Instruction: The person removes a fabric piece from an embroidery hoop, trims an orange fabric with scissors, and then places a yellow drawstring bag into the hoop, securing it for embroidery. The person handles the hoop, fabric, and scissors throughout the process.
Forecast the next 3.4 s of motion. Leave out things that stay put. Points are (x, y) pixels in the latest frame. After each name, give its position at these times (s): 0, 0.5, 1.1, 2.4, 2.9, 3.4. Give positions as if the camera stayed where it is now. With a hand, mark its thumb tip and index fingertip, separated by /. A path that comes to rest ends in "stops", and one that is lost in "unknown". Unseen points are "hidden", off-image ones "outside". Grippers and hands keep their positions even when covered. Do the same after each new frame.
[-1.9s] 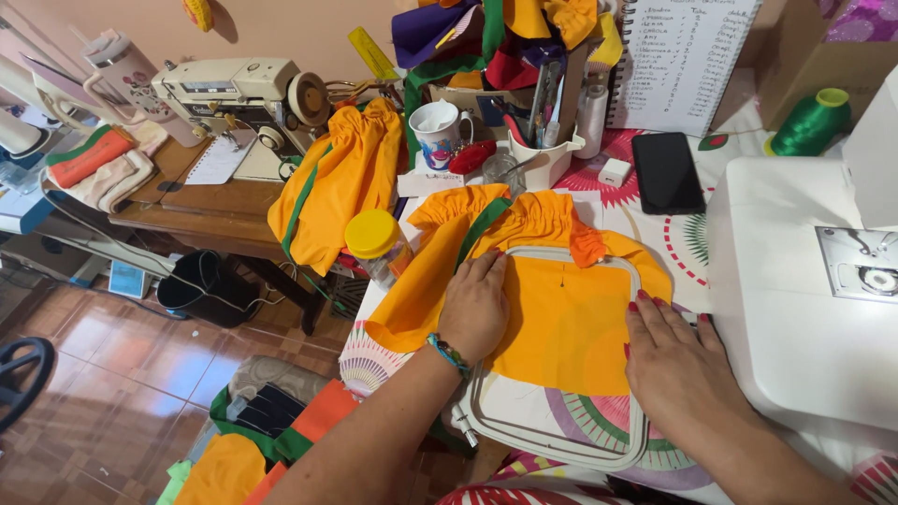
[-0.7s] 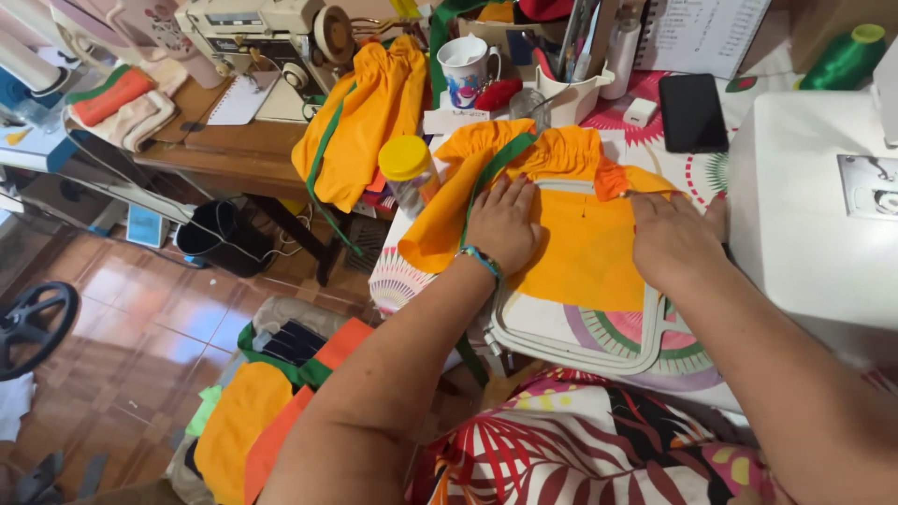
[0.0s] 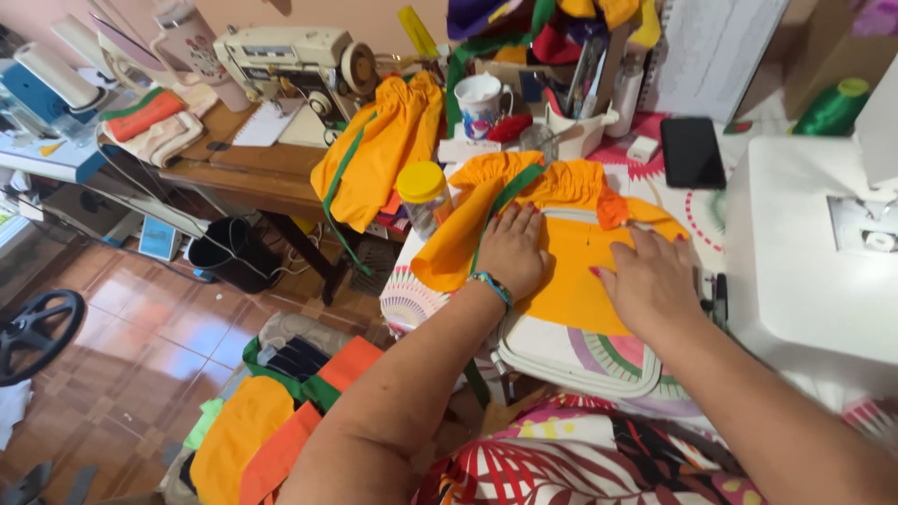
yellow drawstring bag with green strap: (556, 252) (561, 254) (571, 236) stops
left hand: (543, 252)/(537, 214) (553, 175)/(553, 162) (539, 166)/(535, 167) (510, 150)/(510, 155) (508, 147)/(508, 149) (530, 158)/(530, 160)
right hand: (601, 269)/(615, 243) (602, 226)/(625, 190) (676, 182)/(668, 182) (709, 187)/(695, 174) (708, 183)/(697, 175) (673, 189)/(664, 191)

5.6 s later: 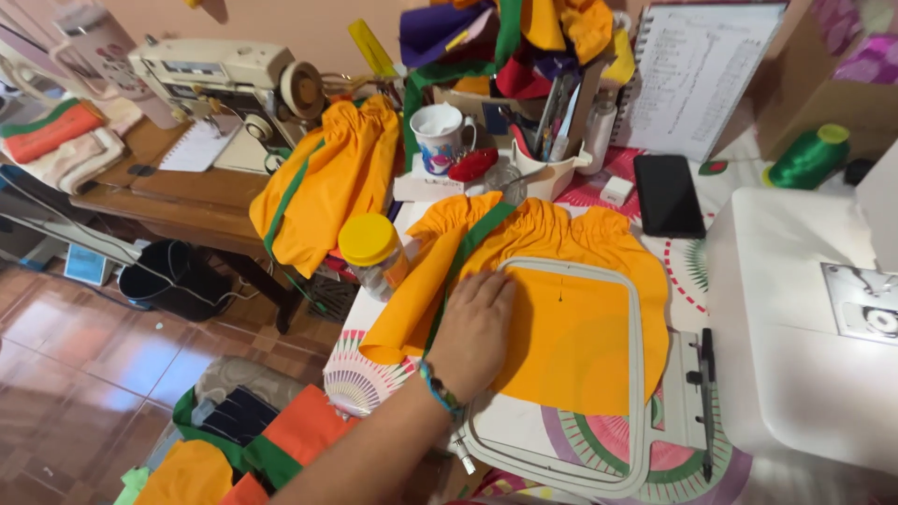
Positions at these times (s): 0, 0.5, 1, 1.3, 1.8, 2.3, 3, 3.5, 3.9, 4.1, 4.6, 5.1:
yellow drawstring bag with green strap: (536, 295) (530, 285) (528, 297) (530, 309) (523, 318) (509, 318) stops
small gray hoop clip: hidden hidden hidden hidden (511, 303) (484, 296) (483, 301) (480, 301) (482, 300) (484, 299) stops
small gray hoop clip: hidden hidden hidden (612, 399) (562, 408) stops
left hand: (513, 310)/(515, 283) (590, 356)/(587, 301) (571, 423)/(575, 357) (518, 380)/(534, 330) (487, 324)/(478, 319) (485, 323)/(476, 314) (483, 321)/(471, 309) (484, 316)/(470, 308) (482, 317)/(473, 302) (486, 317)/(477, 299) (488, 317)/(481, 295) (487, 321)/(480, 293)

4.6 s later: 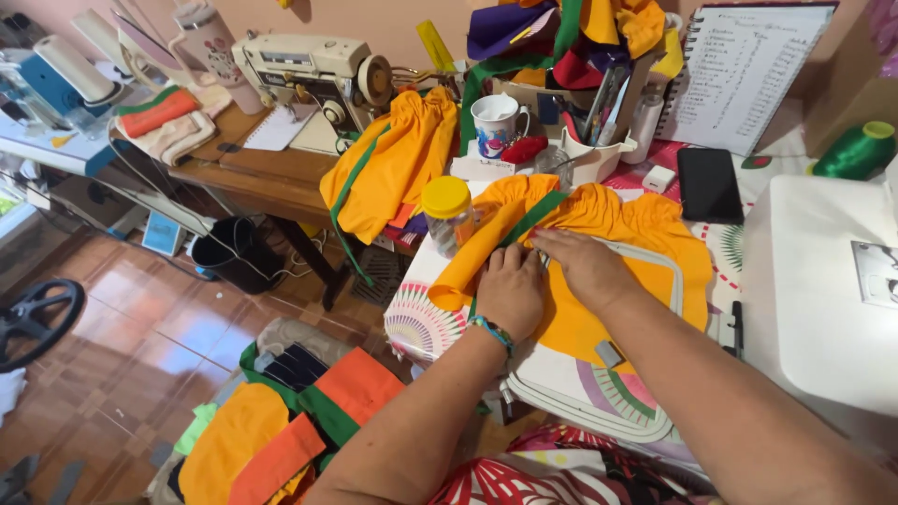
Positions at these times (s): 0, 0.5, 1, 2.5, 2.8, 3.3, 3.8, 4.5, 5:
yellow drawstring bag with green strap: (567, 281) (563, 279) (563, 275) (580, 267) (580, 269) (580, 265) (583, 268) (580, 267) (570, 262)
small gray hoop clip: (608, 353) (608, 353) (608, 353) (622, 356) (624, 356) (627, 354) (628, 355) (629, 355) (696, 295)
left hand: (542, 273)/(536, 257) (541, 277)/(535, 254) (536, 274)/(532, 253) (522, 250)/(516, 253) (527, 254)/(521, 256) (527, 246)/(520, 262) (530, 234)/(521, 247) (526, 226)/(530, 222) (664, 285)/(697, 296)
right hand: (565, 250)/(533, 237) (559, 248)/(536, 237) (558, 247)/(536, 233) (621, 371)/(617, 352) (623, 371)/(619, 352) (624, 370)/(623, 352) (626, 369)/(623, 349) (629, 369)/(624, 350) (699, 307)/(702, 297)

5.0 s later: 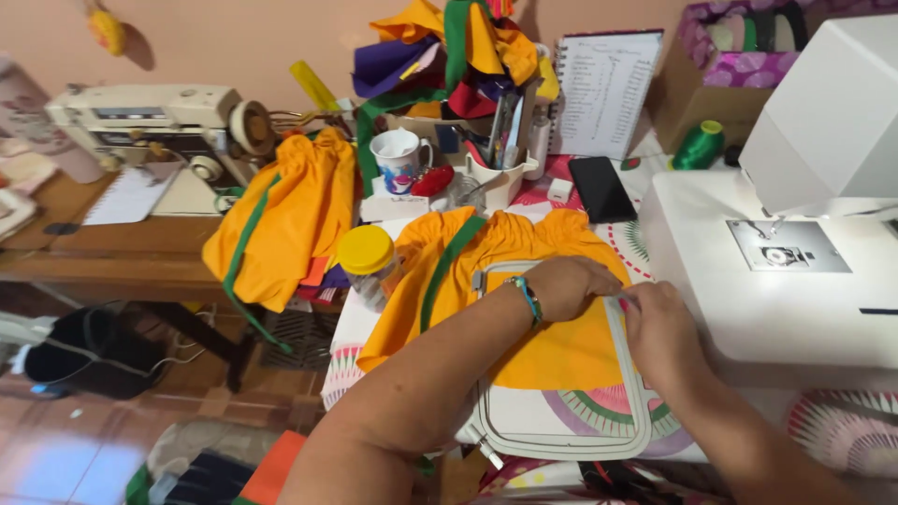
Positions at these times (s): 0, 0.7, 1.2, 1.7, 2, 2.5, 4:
gray embroidery hoop: (558, 359) (558, 359) (558, 359) (558, 359) (558, 359) (558, 359) (580, 357)
small gray hoop clip: (626, 295) (615, 282) (607, 280) (641, 273) stops
left hand: (595, 290)/(625, 294) (598, 283)/(626, 273) (593, 279)/(626, 258) (612, 323)/(607, 265) (610, 380)/(629, 319) (634, 436)/(656, 399) (423, 299)/(329, 242)
right hand: (630, 304)/(630, 294) (616, 294)/(625, 279) (606, 309)/(612, 272) (635, 465)/(626, 432) (643, 449)/(630, 434) (637, 451)/(634, 437) (663, 431)/(665, 478)

